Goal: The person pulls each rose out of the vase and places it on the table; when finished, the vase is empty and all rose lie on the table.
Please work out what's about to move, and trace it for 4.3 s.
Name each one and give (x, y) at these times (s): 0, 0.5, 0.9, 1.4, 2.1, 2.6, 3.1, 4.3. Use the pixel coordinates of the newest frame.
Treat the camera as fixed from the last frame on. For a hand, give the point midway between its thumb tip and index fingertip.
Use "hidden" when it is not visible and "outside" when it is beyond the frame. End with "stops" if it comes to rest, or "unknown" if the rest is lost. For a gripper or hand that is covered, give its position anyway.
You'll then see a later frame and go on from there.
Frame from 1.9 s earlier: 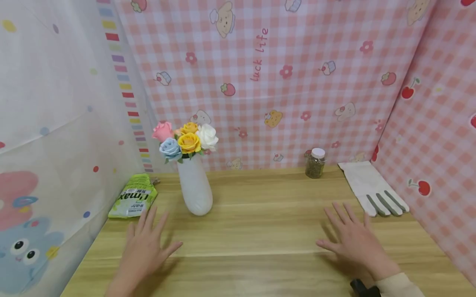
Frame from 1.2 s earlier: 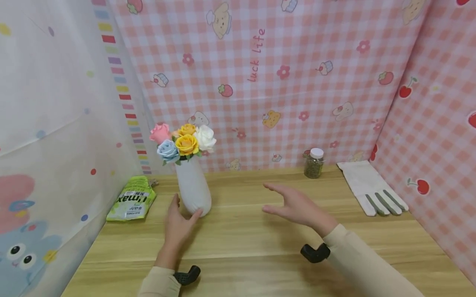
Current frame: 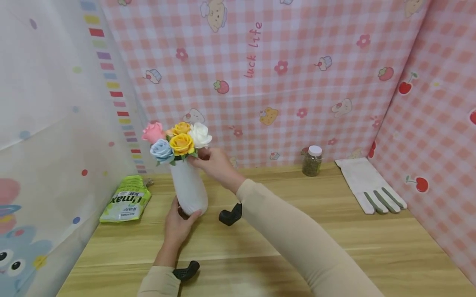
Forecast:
white rose: (200, 135) (202, 138) (203, 137) (212, 124) (217, 125) (217, 125) (227, 113) (249, 110)
right hand: (189, 155) (194, 156) (195, 151) (197, 136) (194, 138) (195, 139) (202, 130) (220, 119)

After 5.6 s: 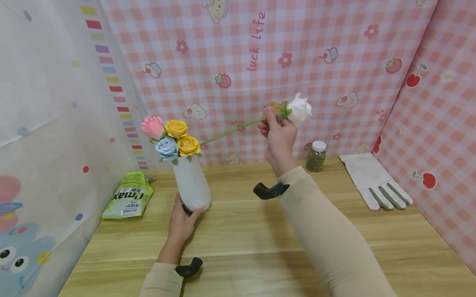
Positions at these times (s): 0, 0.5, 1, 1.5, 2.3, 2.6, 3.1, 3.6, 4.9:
white rose: (299, 109) (314, 141) (337, 155) (340, 161) (334, 175) (335, 177) stops
right hand: (266, 112) (283, 146) (310, 168) (332, 178) (333, 190) (334, 193) stops

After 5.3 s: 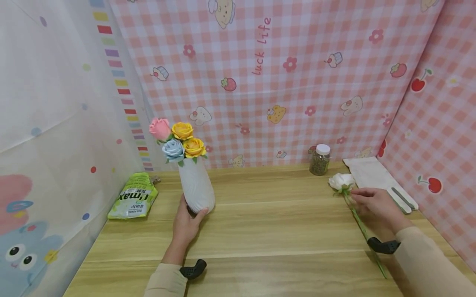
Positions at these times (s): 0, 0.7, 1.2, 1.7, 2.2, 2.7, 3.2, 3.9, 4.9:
yellow rose: (194, 148) (194, 148) (194, 148) (194, 148) (192, 143) (198, 137) (197, 138) (210, 127) (231, 119)
right hand: (344, 191) (288, 166) (220, 161) (194, 152) (190, 149) (194, 147) (195, 149) (202, 137) (216, 129)

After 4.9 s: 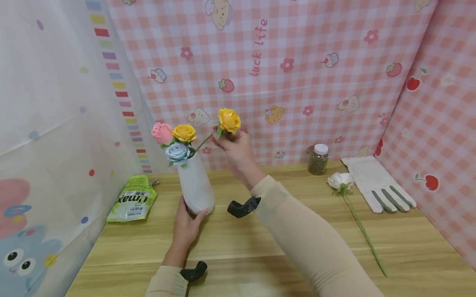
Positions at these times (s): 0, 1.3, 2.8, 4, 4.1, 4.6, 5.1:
yellow rose: (229, 120) (275, 112) (320, 176) (321, 186) stops
right hand: (215, 130) (253, 121) (320, 184) (321, 194) (321, 195) (320, 199) (320, 199)

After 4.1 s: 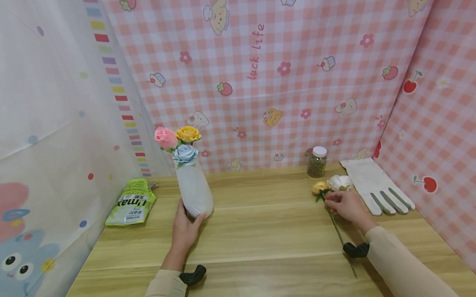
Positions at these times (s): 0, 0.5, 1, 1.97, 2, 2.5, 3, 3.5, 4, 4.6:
light blue rose: (185, 154) (185, 154) (185, 154) (185, 154) (185, 154) (185, 154) (181, 157) (184, 146) (188, 146) (190, 140)
right hand: (320, 197) (319, 202) (318, 202) (242, 173) (237, 172) (192, 156) (184, 165) (184, 152) stops

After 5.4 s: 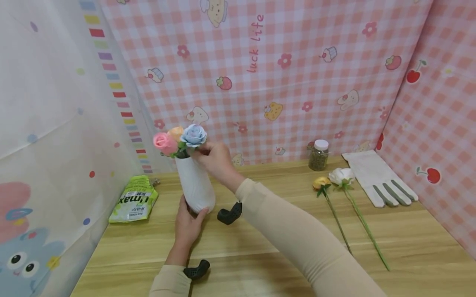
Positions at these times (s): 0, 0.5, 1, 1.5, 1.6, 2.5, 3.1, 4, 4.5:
light blue rose: (194, 136) (198, 134) (209, 123) (232, 119) (239, 118) (328, 133) (319, 153) (303, 180) (303, 183)
right hand: (191, 153) (195, 150) (200, 140) (217, 132) (222, 130) (303, 147) (314, 171) (302, 195) (300, 197)

